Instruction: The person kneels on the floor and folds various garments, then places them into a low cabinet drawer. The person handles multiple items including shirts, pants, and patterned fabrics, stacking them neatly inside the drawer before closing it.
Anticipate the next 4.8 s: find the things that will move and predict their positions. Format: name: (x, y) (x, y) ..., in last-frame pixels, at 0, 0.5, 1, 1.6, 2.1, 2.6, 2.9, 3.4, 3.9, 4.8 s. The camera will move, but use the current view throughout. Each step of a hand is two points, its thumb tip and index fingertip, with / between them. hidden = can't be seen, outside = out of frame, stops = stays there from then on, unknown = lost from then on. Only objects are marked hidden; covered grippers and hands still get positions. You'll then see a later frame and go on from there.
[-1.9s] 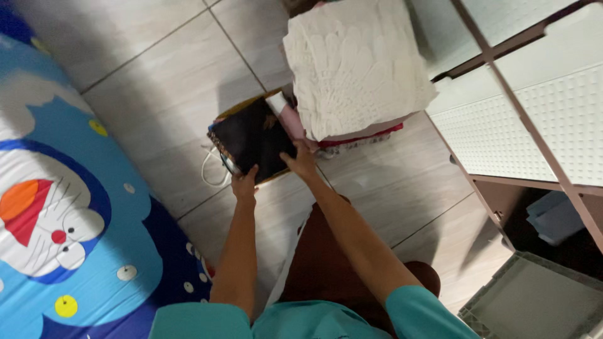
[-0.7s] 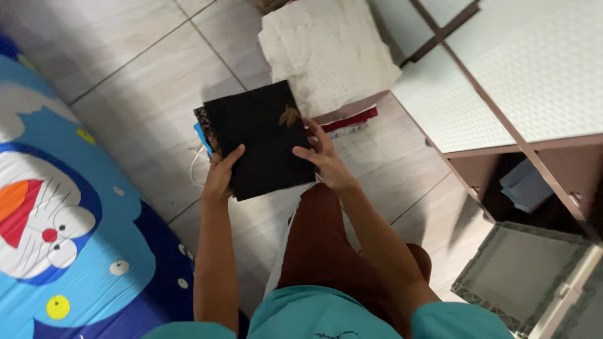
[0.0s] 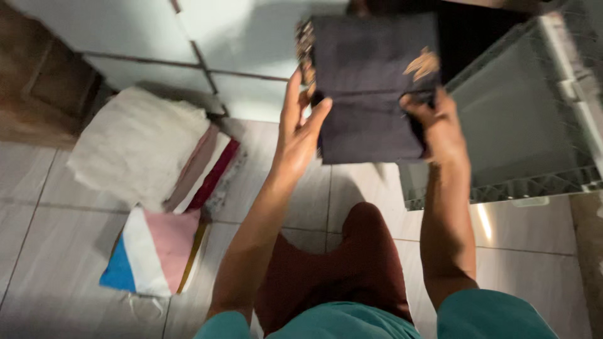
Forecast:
folded black garment with brown pattern: (372, 89) outside outside outside outside outside stops
blue, white and pink zip jacket: (151, 252) (151, 252) (151, 252) (151, 252) (151, 252) (151, 252) (151, 252) (151, 252) (151, 252) (123, 269)
left hand: (329, 103)/(309, 66) outside outside outside outside (403, 35)/(392, 10) (217, 161)/(209, 137) (114, 318)/(110, 313) (145, 309)/(146, 327) (122, 319)/(149, 314)
right hand: (405, 104)/(411, 81) outside outside outside outside (453, 5)/outside (330, 102)/(283, 98) (132, 239)/(127, 241) (167, 250)/(174, 248) (142, 258)/(151, 249)

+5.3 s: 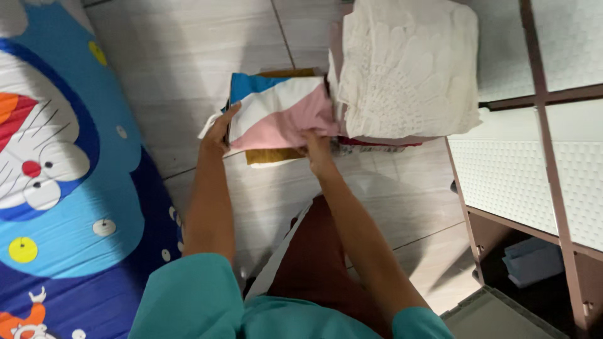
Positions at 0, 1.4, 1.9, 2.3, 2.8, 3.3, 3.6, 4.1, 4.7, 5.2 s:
blue, white and pink zip jacket: (279, 111) (510, 186) outside outside outside outside outside outside outside outside
left hand: (236, 105)/(246, 111) (519, 237)/(503, 208) outside outside outside outside outside outside outside outside
right hand: (304, 131)/(304, 129) (544, 296)/(560, 282) outside outside outside outside outside outside outside outside

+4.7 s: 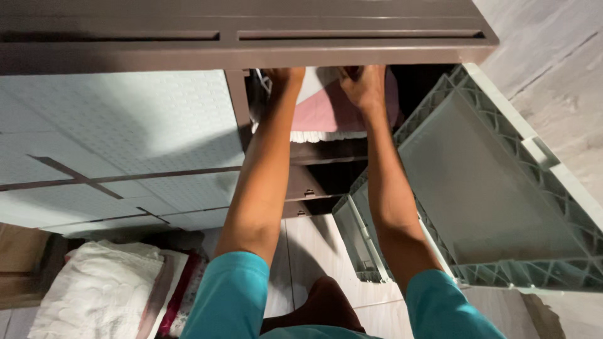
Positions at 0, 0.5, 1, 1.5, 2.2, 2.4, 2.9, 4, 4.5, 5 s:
blue, white and pink zip jacket: (325, 99) (360, 88) (355, 93) (364, 121) stops
left hand: (297, 40)/(287, 34) (302, 91)/(299, 71) (295, 127)/(289, 102) (221, 248)/(214, 233) outside outside outside outside outside outside
right hand: (338, 70)/(345, 56) (297, 44)/(306, 39) (314, 60)/(313, 51) (243, 207)/(235, 208) outside outside outside outside outside outside

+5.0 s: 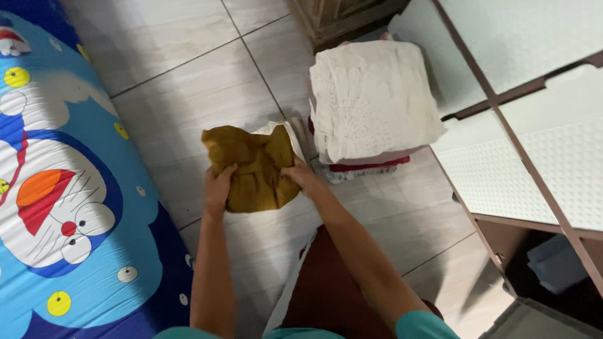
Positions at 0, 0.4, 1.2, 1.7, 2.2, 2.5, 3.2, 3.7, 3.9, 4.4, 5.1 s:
folded mustard yellow garment: (254, 169) (325, 184) outside outside outside outside outside outside outside outside hidden
left hand: (234, 165)/(235, 160) (307, 199)/(305, 189) outside outside outside outside outside outside outside outside outside
right hand: (281, 173)/(282, 155) (375, 214)/(379, 184) outside outside outside outside outside outside outside outside outside

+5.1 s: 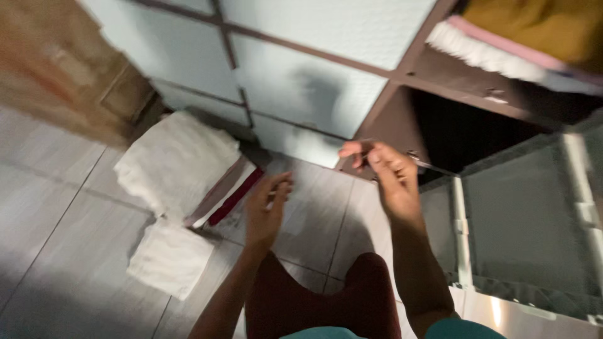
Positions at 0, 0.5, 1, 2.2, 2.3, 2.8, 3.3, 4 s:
small folded white garment: (170, 258) (170, 258) (170, 258) (167, 266) (162, 269) (167, 267) (156, 285) (183, 227)
left hand: (284, 185)/(289, 173) (36, 320)/(59, 294) (97, 324)/(105, 326) (135, 302)/(131, 314) (125, 304)/(129, 314) (115, 288)/(123, 294) (91, 300)/(96, 301) (98, 242)/(105, 228)
right hand: (374, 154)/(352, 155) (104, 244)/(97, 253) (133, 265)/(146, 263) (122, 271)/(125, 264) (108, 277)/(112, 270) (134, 266)/(143, 262) (135, 275)/(132, 262) (174, 225)/(157, 200)

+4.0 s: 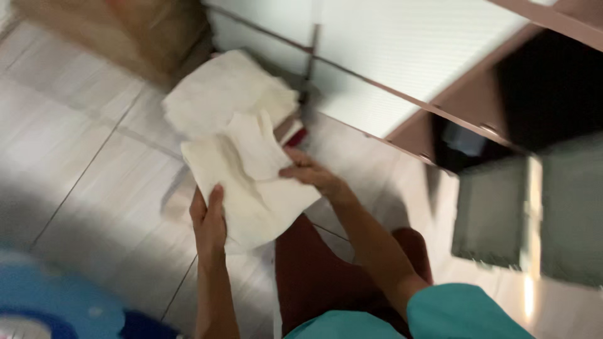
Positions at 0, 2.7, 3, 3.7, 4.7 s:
small folded white garment: (250, 184) outside outside hidden hidden
folded beige garment: (177, 196) (177, 196) (177, 196) (177, 196) (189, 226)
left hand: (221, 186)/(218, 173) outside outside (221, 226)/(219, 219) (189, 244)/(170, 262)
right hand: (291, 178)/(279, 150) outside outside (304, 201)/(287, 184) (206, 222)/(210, 198)

